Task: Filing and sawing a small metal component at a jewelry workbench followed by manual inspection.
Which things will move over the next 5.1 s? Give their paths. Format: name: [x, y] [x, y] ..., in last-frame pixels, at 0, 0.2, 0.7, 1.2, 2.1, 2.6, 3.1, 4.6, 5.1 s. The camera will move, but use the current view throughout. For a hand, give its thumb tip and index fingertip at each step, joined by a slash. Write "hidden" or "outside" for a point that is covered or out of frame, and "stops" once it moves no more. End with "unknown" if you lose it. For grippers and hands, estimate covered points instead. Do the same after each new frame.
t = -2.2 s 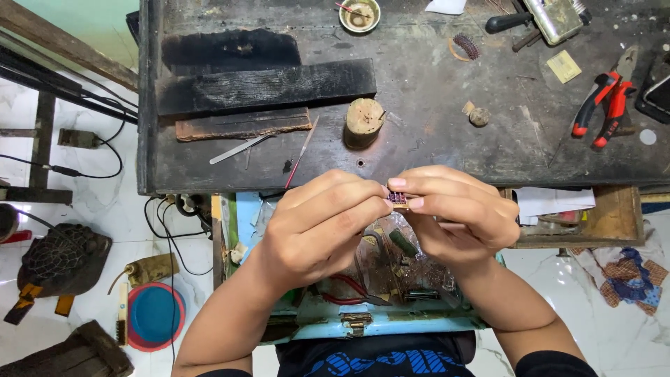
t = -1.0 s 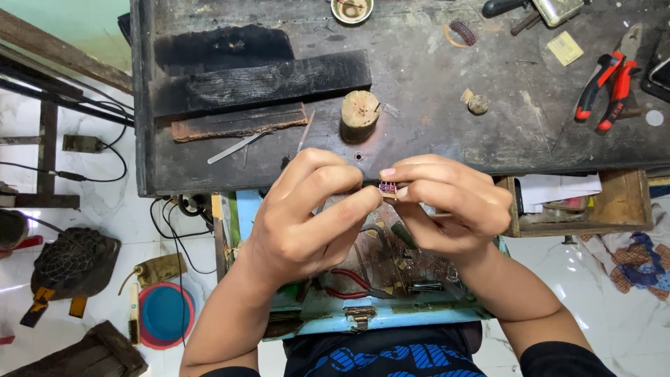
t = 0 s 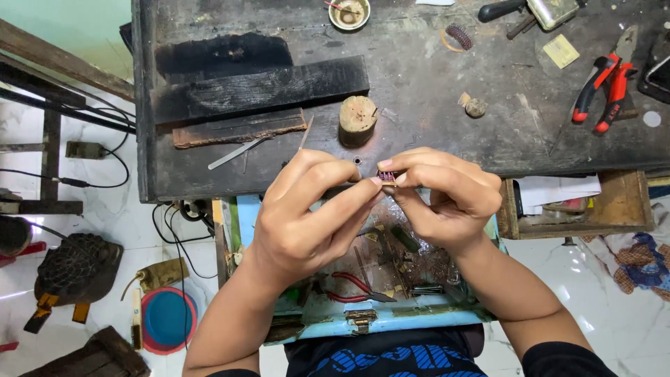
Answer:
curved purple-copper openwork jewelry piece: [386, 177] [383, 179] [380, 180] [382, 175] [399, 174] [405, 171] [410, 198] [391, 176] [393, 178]
thin curved gold metal strip: [388, 184] [384, 187] [380, 189] [382, 185] [377, 175] [373, 161] [378, 179] [378, 179] [388, 193]
left hand: [375, 196]/[376, 181] [372, 196]/[371, 185] [358, 203]/[374, 188] [351, 183]/[373, 178] [357, 166]/[369, 169] [367, 165]/[376, 168] [365, 198]/[382, 195] [357, 173]/[372, 179] [364, 201]/[380, 195]
right hand: [388, 176]/[398, 182] [386, 179]/[398, 184] [389, 177]/[393, 185] [388, 172]/[391, 179] [389, 172]/[428, 159] [386, 168]/[427, 146] [391, 200]/[446, 176] [388, 177]/[409, 164] [389, 177]/[406, 177]

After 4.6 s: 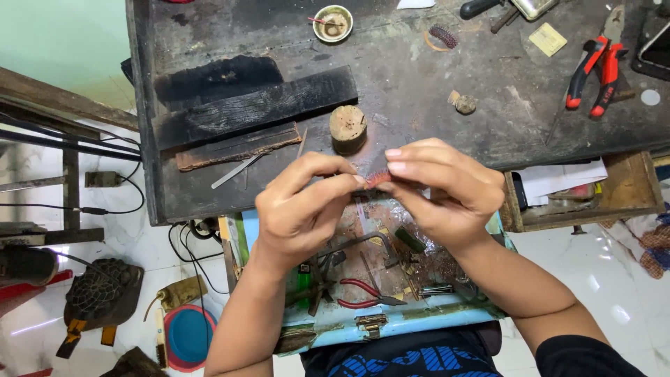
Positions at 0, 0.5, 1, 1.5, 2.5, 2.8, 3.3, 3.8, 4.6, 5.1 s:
curved purple-copper openwork jewelry piece: [379, 180] [381, 182] [379, 188] [377, 188] [384, 190] [384, 187] [396, 170] [379, 164] [376, 171] [379, 184]
thin curved gold metal strip: [365, 184] [373, 197] [379, 199] [378, 195] [374, 200] [373, 196] [370, 174] [364, 165] [377, 181] [378, 191]
left hand: [344, 180]/[359, 185] [351, 207]/[365, 201] [349, 204]/[370, 198] [349, 198]/[368, 191] [357, 198]/[371, 197] [362, 193]/[370, 193] [364, 170]/[367, 171] [363, 169]/[369, 171] [357, 177]/[371, 177] [367, 192]/[359, 184]
right hand: [377, 181]/[395, 167] [378, 181]/[392, 180] [382, 182]/[384, 182] [375, 185]/[380, 181] [386, 192]/[401, 185] [385, 185]/[402, 179] [389, 170]/[425, 141] [374, 159]/[388, 159] [375, 169]/[384, 180] [377, 183]/[389, 197]

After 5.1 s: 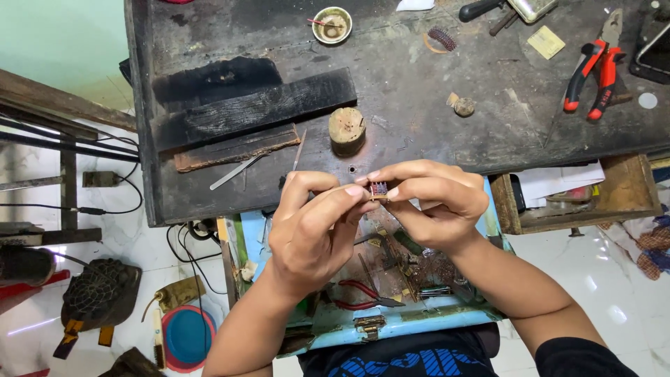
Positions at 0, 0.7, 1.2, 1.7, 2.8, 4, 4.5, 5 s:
curved purple-copper openwork jewelry piece: [379, 188] [378, 185] [378, 173] [374, 158] [379, 162] [380, 179] stops
thin curved gold metal strip: [378, 197] [378, 194] [375, 182] [372, 167] [374, 172] [379, 190] stops
left hand: [367, 198]/[359, 190] [363, 191]/[354, 174] [357, 180]/[350, 153] [351, 169]/[348, 134] [358, 171]/[355, 146] [350, 188]/[372, 193] [354, 191]/[375, 196] [351, 200]/[366, 197]
right hand: [376, 187]/[389, 202] [375, 183]/[391, 196] [377, 173]/[392, 185] [376, 158]/[387, 166] [380, 168]/[396, 159] [375, 176]/[378, 170] [379, 180]/[391, 189] [379, 187]/[395, 186]

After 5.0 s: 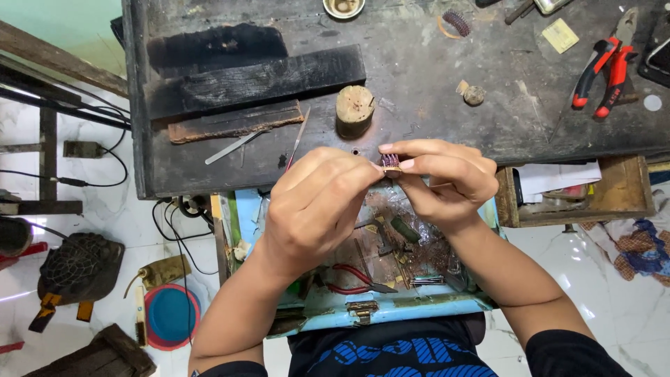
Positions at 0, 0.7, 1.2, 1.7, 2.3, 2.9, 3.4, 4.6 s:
curved purple-copper openwork jewelry piece: [390, 160] [384, 163] [385, 166] [385, 166] [388, 175] [386, 176] [387, 167] [391, 162]
thin curved gold metal strip: [392, 169] [389, 171] [383, 175] [381, 173] [390, 181] [389, 183] [379, 170] [336, 152]
left hand: [362, 176]/[378, 174] [361, 175]/[376, 172] [361, 175]/[373, 171] [354, 165]/[370, 171] [358, 178]/[376, 180] [374, 190]/[380, 177] [355, 169]/[364, 171] [393, 179]/[395, 175]
right hand: [387, 167]/[404, 167] [383, 164]/[393, 172] [384, 170]/[394, 171] [381, 166]/[392, 168] [389, 176]/[400, 171] [384, 184]/[405, 183] [383, 173]/[402, 171] [390, 161]/[400, 148]

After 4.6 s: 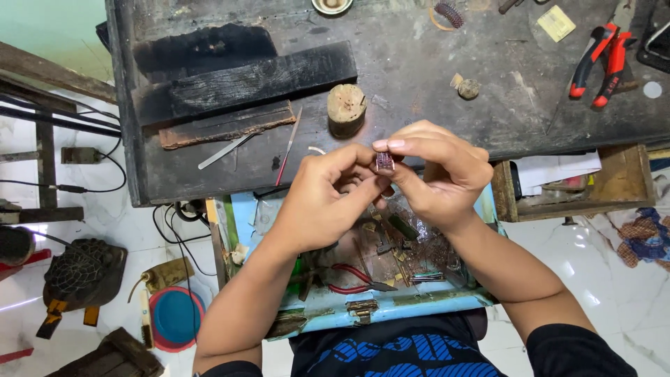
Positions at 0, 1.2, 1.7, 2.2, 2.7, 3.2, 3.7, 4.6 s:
curved purple-copper openwork jewelry piece: [384, 161] [383, 152] [380, 151] [380, 151] [385, 138] [379, 144] [376, 156] [385, 162]
thin curved gold metal strip: [317, 150] [317, 150] [317, 150] [317, 150] [317, 150] [329, 160] [365, 173] [384, 183]
left hand: [387, 179]/[389, 174] [380, 167]/[366, 154] [379, 163]/[366, 150] [377, 164]/[368, 149] [343, 154]/[340, 126] [319, 160]/[311, 158] [360, 176]/[363, 168] [369, 179]/[381, 177]
right hand: [382, 161]/[392, 148] [384, 155]/[393, 144] [381, 153]/[389, 142] [380, 152]/[388, 141] [381, 140]/[394, 122] [367, 146]/[379, 132] [369, 159]/[378, 144] [379, 169]/[396, 174]

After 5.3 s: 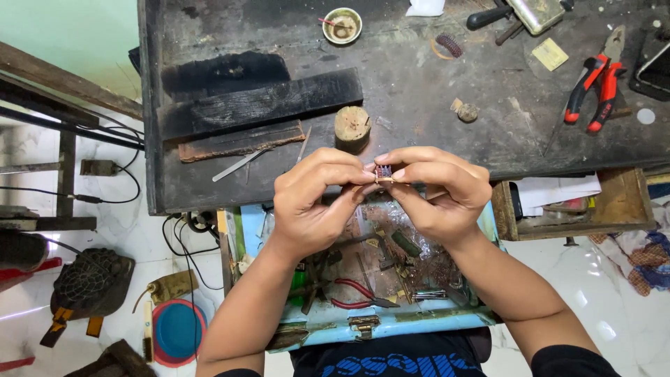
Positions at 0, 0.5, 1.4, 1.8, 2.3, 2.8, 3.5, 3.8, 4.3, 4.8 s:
curved purple-copper openwork jewelry piece: [384, 172] [354, 149] [357, 143] [359, 142] [360, 145] [360, 146] [360, 149] [361, 150] [361, 148] [360, 139]
thin curved gold metal strip: [384, 179] [355, 158] [355, 149] [356, 149] [357, 153] [358, 155] [360, 158] [360, 158] [360, 157] [346, 157]
left hand: [373, 178]/[373, 179] [344, 170]/[336, 158] [346, 148]/[343, 145] [345, 146]/[344, 148] [347, 150]/[346, 153] [348, 153]/[346, 153] [348, 156]/[347, 158] [347, 155]/[348, 156] [348, 155]/[349, 156] [327, 162]/[327, 162]
right hand: [379, 175]/[394, 182] [347, 152]/[369, 160] [355, 147]/[372, 148] [357, 144]/[372, 148] [355, 146]/[374, 152] [353, 148]/[375, 154] [352, 150]/[373, 160] [353, 149]/[373, 157] [354, 149]/[374, 157] [350, 137]/[364, 136]

